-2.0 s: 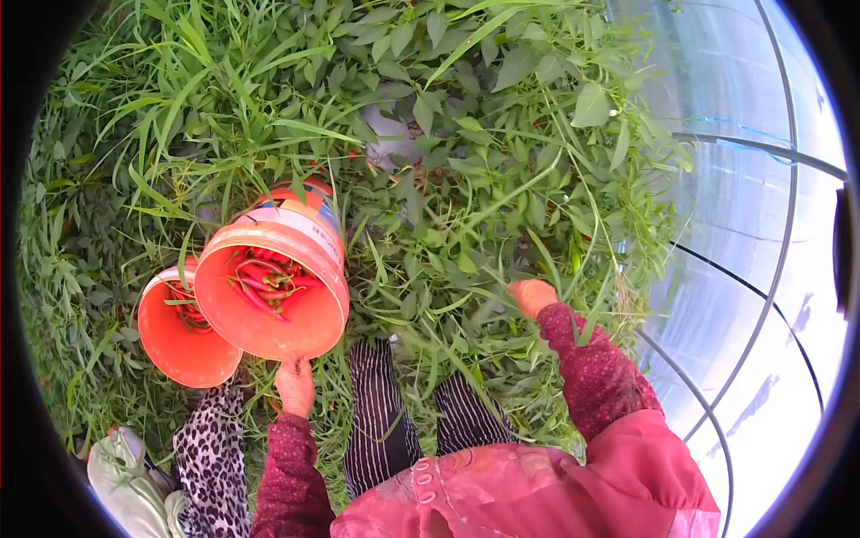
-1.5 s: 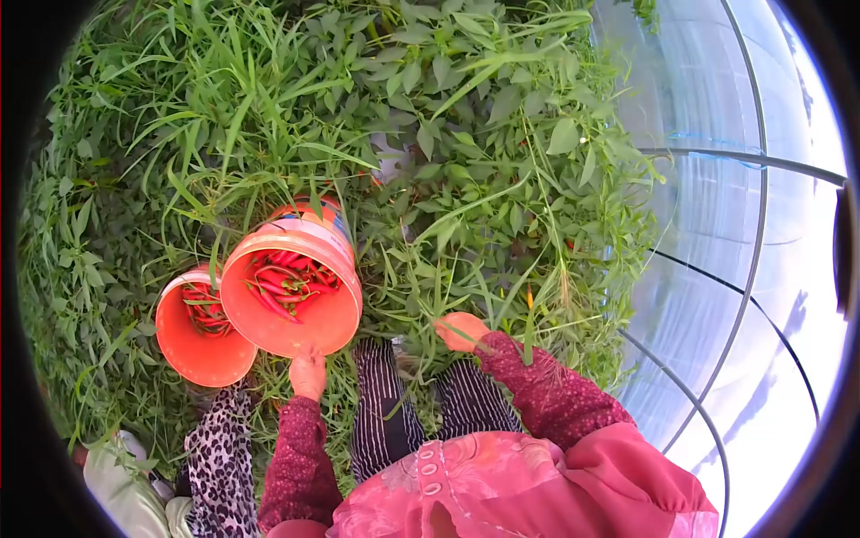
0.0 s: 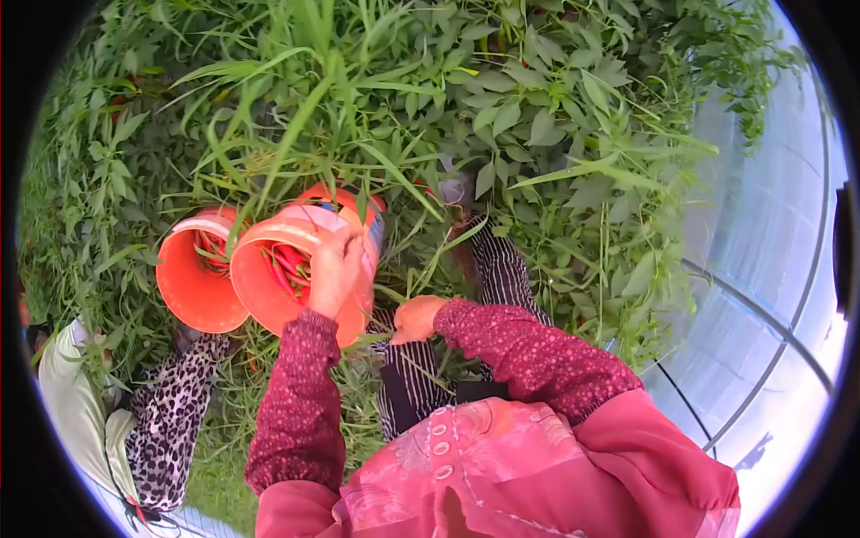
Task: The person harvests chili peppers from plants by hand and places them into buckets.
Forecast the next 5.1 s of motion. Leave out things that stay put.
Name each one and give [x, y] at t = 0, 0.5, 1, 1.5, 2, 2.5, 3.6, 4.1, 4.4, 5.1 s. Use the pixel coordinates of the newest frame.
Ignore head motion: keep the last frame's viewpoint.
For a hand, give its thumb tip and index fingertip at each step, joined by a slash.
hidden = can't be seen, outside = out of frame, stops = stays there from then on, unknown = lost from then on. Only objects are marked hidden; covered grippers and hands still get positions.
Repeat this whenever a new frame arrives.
orange plastic bucket with printed label: [309, 269] [407, 162] stops
bunch of red chili peppers: hidden [440, 162] [440, 162] [440, 162] [439, 180] [443, 112] [393, 178] [358, 186] [374, 151] [412, 158]
left hand: [360, 244]/[361, 238] [409, 168]/[414, 156] [383, 176]/[381, 176] [434, 200]/[435, 193] [415, 193]/[411, 194] [433, 152]/[425, 153] [371, 172]/[364, 169] [350, 203]/[346, 192] [367, 174]/[362, 169] [404, 214]/[400, 214]
right hand: [398, 342]/[416, 335] [436, 266]/[438, 270] [430, 243]/[427, 247] [426, 260]/[424, 260] [428, 256]/[427, 254] [428, 247]/[427, 246] [424, 238]/[420, 236] [419, 211]/[413, 205] [418, 201]/[411, 197] [417, 190]/[410, 185]

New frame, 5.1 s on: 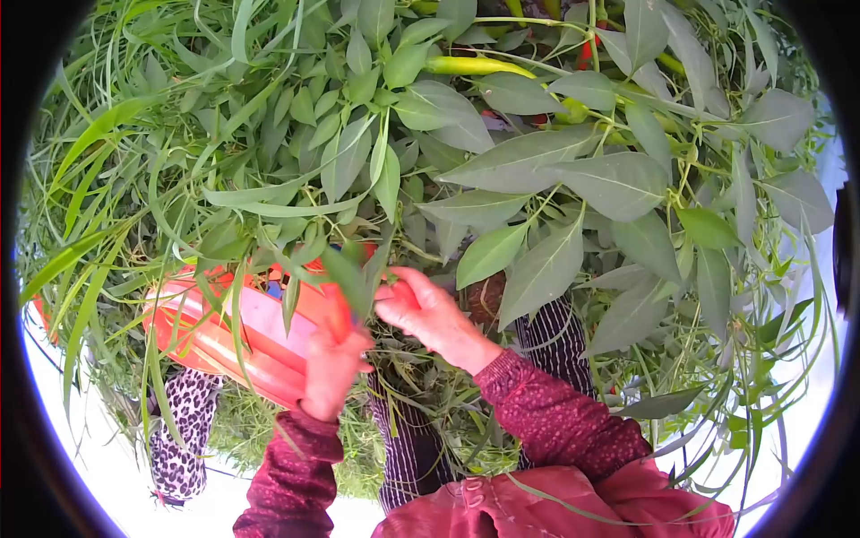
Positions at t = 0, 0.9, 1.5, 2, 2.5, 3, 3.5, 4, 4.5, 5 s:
bunch of red chili peppers: [336, 309] [440, 293] [419, 318] [419, 314] [418, 314] [418, 314] [423, 300] [434, 287] [434, 289] [425, 292]
left hand: [367, 327]/[367, 316] [335, 254]/[339, 239] [380, 258]/[380, 249] [341, 216]/[349, 198] [365, 184]/[365, 176] [378, 184]/[375, 176] [349, 201]/[348, 176] [406, 292]/[405, 276] [388, 207]/[397, 190] [372, 177]/[373, 156]
right hand: [382, 305]/[382, 276] [434, 257]/[436, 244] [398, 298]/[394, 271] [401, 299]/[397, 273] [397, 300]/[394, 277] [397, 300]/[394, 276] [410, 277]/[410, 258] [447, 258]/[442, 255] [440, 260]/[435, 253] [424, 265]/[422, 259]

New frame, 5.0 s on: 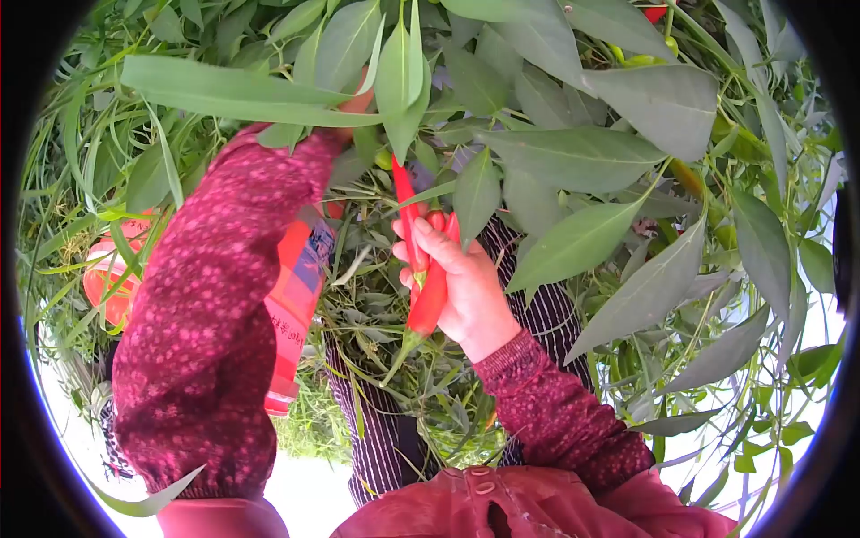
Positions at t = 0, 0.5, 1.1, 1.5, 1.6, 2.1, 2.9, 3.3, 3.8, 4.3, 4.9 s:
bunch of red chili peppers: [426, 262] [412, 271] [432, 262] [438, 270] [436, 267] [421, 283] [347, 322] [352, 318] [351, 319] [354, 308] [409, 287]
left hand: [357, 110]/[362, 85] [393, 85]/[392, 63] [353, 81]/[357, 65] [402, 209]/[378, 204] [418, 259]/[379, 255] [437, 140]/[427, 129] [360, 145]/[363, 130] [360, 100]/[357, 90] [365, 113]/[362, 108] [340, 95]/[336, 94] [373, 301]/[365, 301]
right hand: [424, 225]/[418, 217] [398, 247]/[391, 237] [425, 228]/[429, 219] [455, 217]/[445, 212] [450, 217]/[441, 210] [402, 264]/[405, 253] [352, 358]/[363, 321] [350, 351]/[360, 315] [345, 347]/[356, 315] [356, 334]/[361, 297] [416, 256]/[399, 252]

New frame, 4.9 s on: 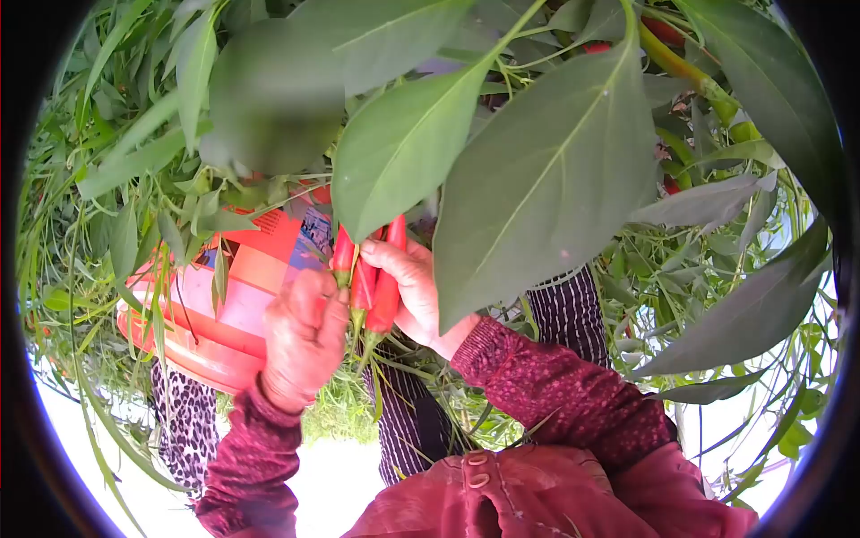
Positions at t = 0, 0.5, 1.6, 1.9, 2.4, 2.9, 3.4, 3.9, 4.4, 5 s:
orange plastic bucket with printed label: [226, 296] [226, 296] [226, 296] [226, 296] [226, 296] [226, 296] [226, 296] [226, 296] [226, 296] [239, 322]
bunch of red chili peppers: [372, 273] [399, 244] [370, 250] [369, 252] [369, 247] [365, 248] [357, 244] [340, 251] [335, 289] [226, 423]
left hand: [338, 294]/[328, 295] [329, 224]/[332, 208] [343, 159]/[342, 152] [326, 153]/[331, 144] [338, 165]/[338, 152] [329, 167]/[323, 157] [313, 170]/[309, 162] [252, 219]/[258, 205] [242, 370]/[250, 322] [279, 430]/[255, 414]
right hand: [371, 242]/[359, 240] [388, 225]/[388, 217] [360, 243]/[363, 232] [357, 244]/[361, 230] [357, 238]/[362, 223] [352, 238]/[355, 224] [348, 227]/[348, 210] [335, 239]/[328, 222] [328, 293]/[320, 268] [259, 460]/[235, 411]

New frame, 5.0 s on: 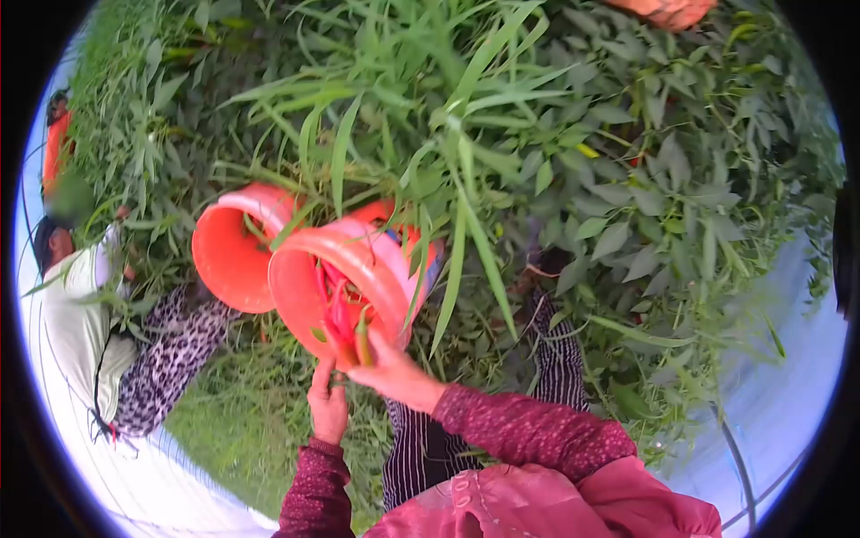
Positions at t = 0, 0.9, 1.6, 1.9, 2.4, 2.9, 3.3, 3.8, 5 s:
orange plastic bucket with printed label: [352, 285] [342, 273] [394, 63] outside [430, 9] [441, 2] [435, 18] stops
left hand: [341, 376]/[328, 352] [363, 352]/[363, 330] [130, 399]/[138, 256] [375, 3]/outside [388, 29]/[395, 35] [391, 11]/[393, 17] [561, 96]/[555, 85] [620, 247]/[620, 227] [609, 209]/[601, 202]
right hand: [352, 373]/[355, 327] [625, 203]/[632, 175] [618, 259]/[619, 236] [640, 266]/[639, 244] [645, 264]/[642, 246] [643, 270]/[642, 252] [665, 261]/[661, 245] [679, 253]/[668, 240] [675, 260]/[668, 242]

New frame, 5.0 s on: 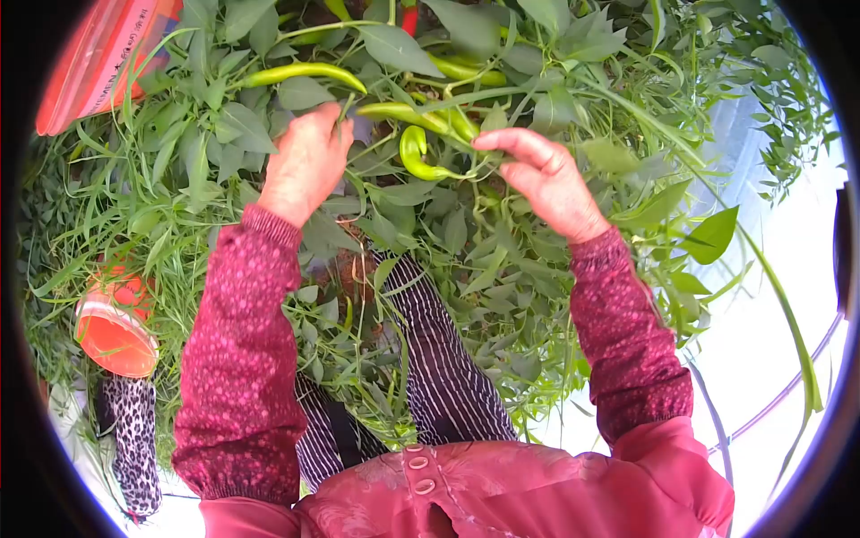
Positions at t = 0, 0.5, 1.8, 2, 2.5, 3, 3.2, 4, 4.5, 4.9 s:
pair of red and orange-green chili peppers: [410, 19] [410, 19] [406, 41] outside [462, 169] [316, 161] [310, 131] hidden hidden hidden
left hand: [352, 134]/[343, 124] [407, 109]/[404, 92] outside outside [524, 190]/[521, 181] [405, 201]/[404, 195] [396, 179]/[392, 173] [398, 138]/[424, 125] [381, 144]/[417, 124] [384, 138]/[420, 127]
right hand: [510, 175]/[482, 148] [472, 232]/[443, 202] [453, 239]/[432, 219] [520, 217]/[505, 193] [507, 271]/[509, 239] [512, 227]/[502, 205] [489, 212]/[485, 191] [461, 149]/[465, 133] [430, 115]/[436, 104] [474, 145]/[470, 134]

